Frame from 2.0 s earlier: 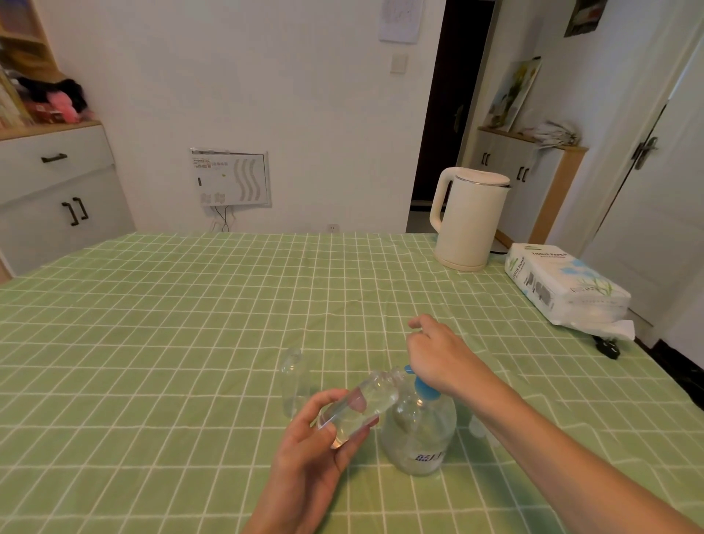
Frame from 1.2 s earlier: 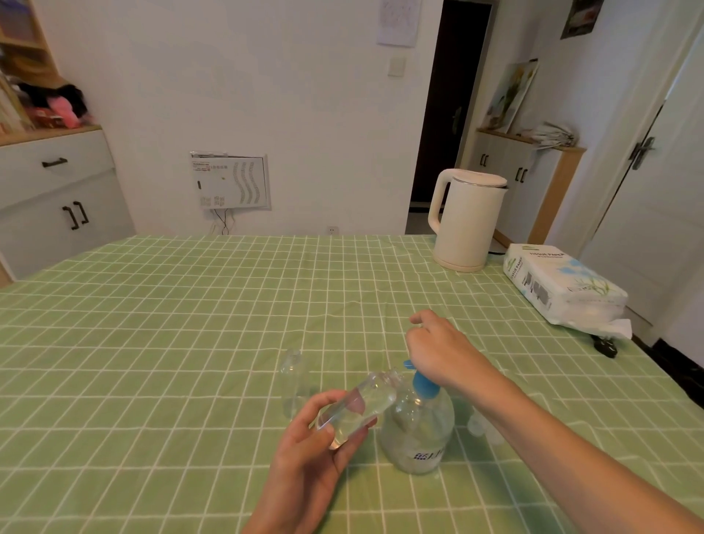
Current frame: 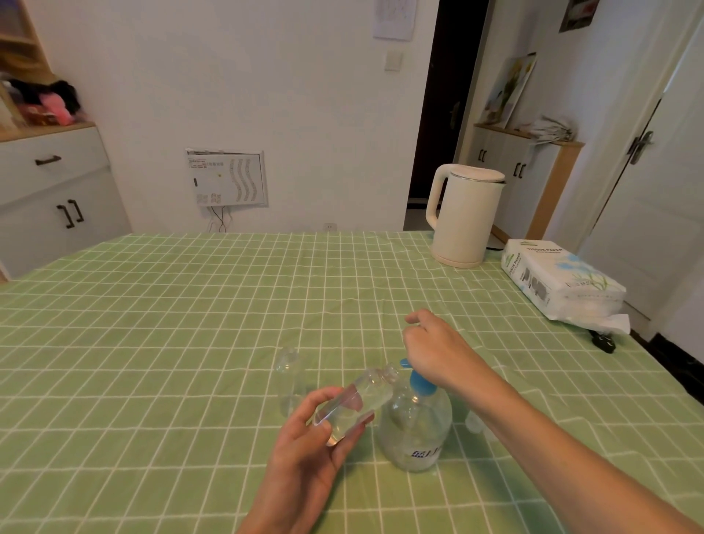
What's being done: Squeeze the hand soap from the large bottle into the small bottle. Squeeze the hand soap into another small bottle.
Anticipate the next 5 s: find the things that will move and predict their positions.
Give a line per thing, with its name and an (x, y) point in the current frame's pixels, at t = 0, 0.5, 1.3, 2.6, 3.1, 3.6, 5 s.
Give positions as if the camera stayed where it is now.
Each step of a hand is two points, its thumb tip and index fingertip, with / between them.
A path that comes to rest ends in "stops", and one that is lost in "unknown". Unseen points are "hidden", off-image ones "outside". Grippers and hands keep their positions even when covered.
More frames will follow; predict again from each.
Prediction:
small clear plastic bottle: (354, 404) (348, 400) (345, 399) (357, 380) (349, 365) stops
small clear plastic bottle: (290, 381) (290, 381) (290, 381) (290, 381) (290, 381) (290, 381) (355, 391)
left hand: (351, 436)/(355, 398) (343, 443)/(351, 396) (348, 452)/(346, 394) (362, 396)/(355, 359) (352, 386)/(342, 342) (308, 406)/(283, 380) (363, 406)/(346, 365)
right hand: (413, 330)/(405, 312) (399, 296)/(399, 321) (389, 312)/(379, 307) (425, 319)/(409, 304) (432, 322)/(415, 309) (423, 287)/(403, 291) (402, 306)/(394, 321)

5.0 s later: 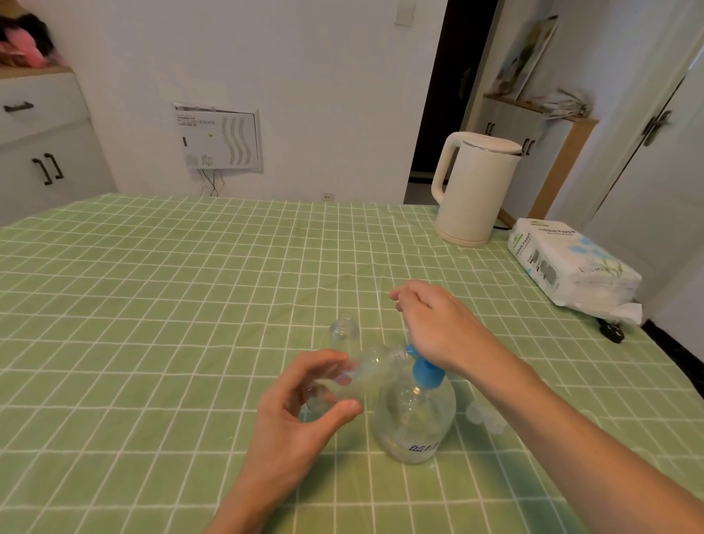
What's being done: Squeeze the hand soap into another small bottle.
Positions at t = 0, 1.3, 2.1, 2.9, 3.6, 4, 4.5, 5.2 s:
right hand: (407, 287)/(397, 302) (413, 295)/(392, 301) (417, 299)/(395, 304) (412, 307)/(392, 309) (414, 305)/(397, 309) (415, 303)/(398, 306) (418, 299)/(401, 302) (415, 304)/(396, 308)

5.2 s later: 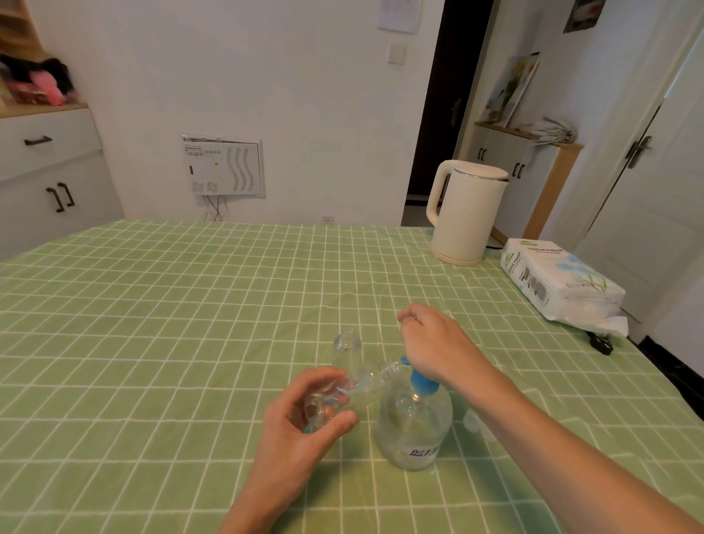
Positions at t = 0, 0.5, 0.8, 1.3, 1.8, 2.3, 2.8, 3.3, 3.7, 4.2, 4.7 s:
left hand: (357, 413)/(343, 369) (355, 404)/(346, 369) (350, 402)/(347, 369) (348, 396)/(351, 376) (347, 392)/(362, 378) (349, 393)/(358, 377) (346, 395)/(358, 379) (344, 389)/(356, 374) (347, 393)/(357, 377) stops

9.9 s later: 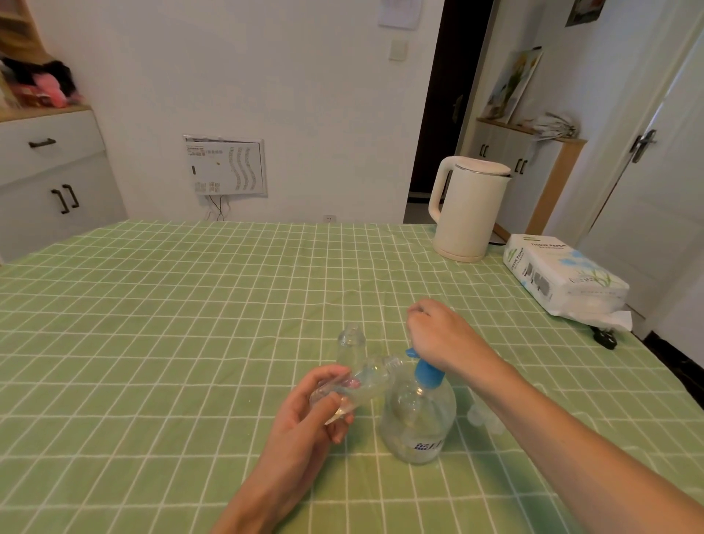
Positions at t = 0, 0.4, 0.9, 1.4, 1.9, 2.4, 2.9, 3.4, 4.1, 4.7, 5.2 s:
right hand: (418, 316)/(402, 321) (415, 318)/(405, 316) (412, 314)/(413, 293) (414, 312)/(417, 287) (415, 310)/(425, 282) (415, 314)/(424, 286) (412, 315)/(422, 288) (411, 313)/(418, 292) (411, 315)/(417, 296) (415, 311)/(418, 297) (415, 305)/(422, 288)

